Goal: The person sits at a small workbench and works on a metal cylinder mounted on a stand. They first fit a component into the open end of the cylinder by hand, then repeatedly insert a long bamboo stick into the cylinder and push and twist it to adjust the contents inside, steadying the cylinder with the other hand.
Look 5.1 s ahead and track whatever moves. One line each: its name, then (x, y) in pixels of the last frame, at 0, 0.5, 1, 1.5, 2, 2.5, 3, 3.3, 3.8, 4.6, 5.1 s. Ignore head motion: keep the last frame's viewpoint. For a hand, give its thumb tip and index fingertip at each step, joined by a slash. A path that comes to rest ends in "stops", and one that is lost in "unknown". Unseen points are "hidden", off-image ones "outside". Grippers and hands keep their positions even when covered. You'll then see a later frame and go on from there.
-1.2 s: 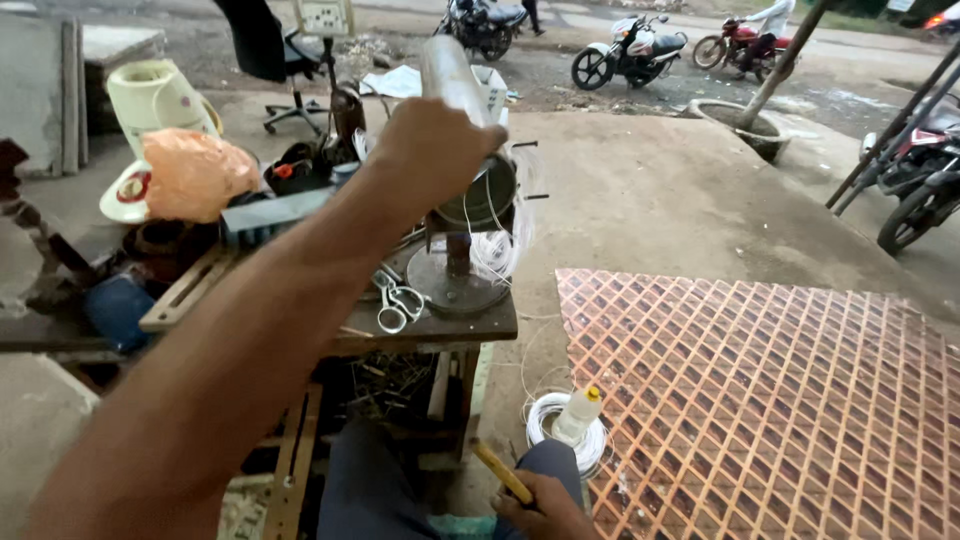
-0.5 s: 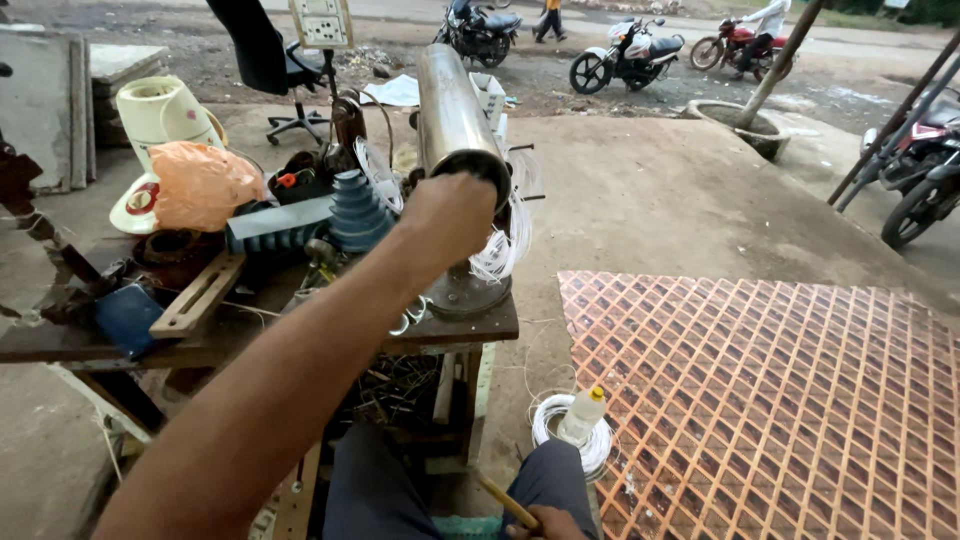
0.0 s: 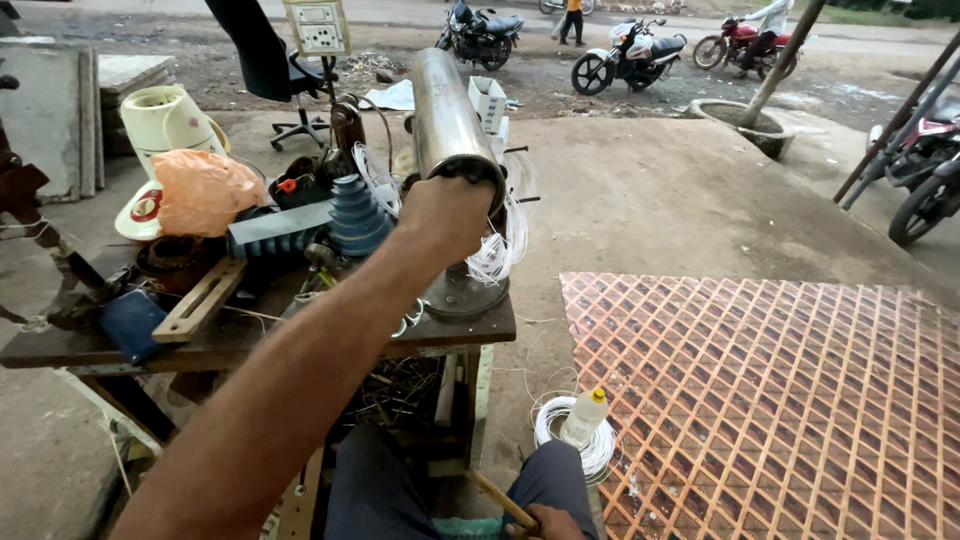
long bamboo stick: (507, 504) (512, 507) (575, 479) (711, 437) (628, 359) (525, 345) (513, 239) (645, 337) (629, 354) (620, 311) (570, 304)
left hand: (476, 227)/(473, 213) (475, 234)/(474, 216) (414, 219)/(388, 162) (441, 182)/(477, 136) (456, 198)/(487, 131) (456, 198)/(480, 131) (442, 196)/(467, 139) (447, 198)/(464, 138) (431, 210)/(414, 155) (439, 212)/(414, 163) (442, 215)/(417, 162)
right hand: (491, 524)/(512, 519) (500, 521)/(512, 517) (546, 485)/(554, 484) (828, 502)/(849, 507) (625, 365)/(616, 381) (504, 290)/(472, 284) (491, 171)/(470, 168) (758, 393)/(692, 349) (772, 466)/(695, 427) (679, 320)/(608, 260) (642, 331)/(568, 314)

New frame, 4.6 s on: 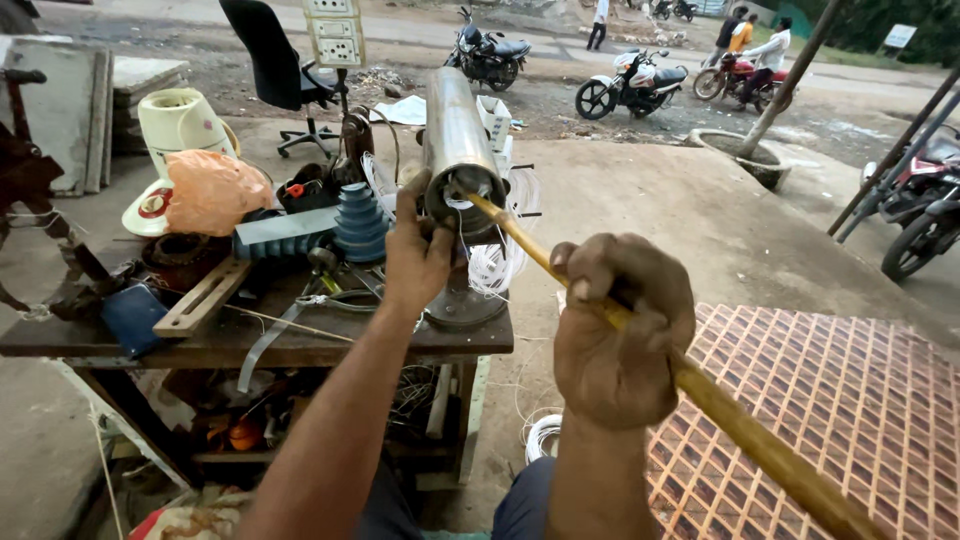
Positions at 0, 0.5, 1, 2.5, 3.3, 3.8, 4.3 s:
long bamboo stick: (622, 320) (573, 312) (581, 297) (599, 382) (553, 310) (523, 253) (516, 247)
right hand: (680, 330)/(612, 271) (643, 339)/(571, 322) (637, 257)/(557, 266) (656, 406)/(581, 373) (585, 271)/(540, 279) (550, 202)/(507, 220) (529, 196)/(499, 218)

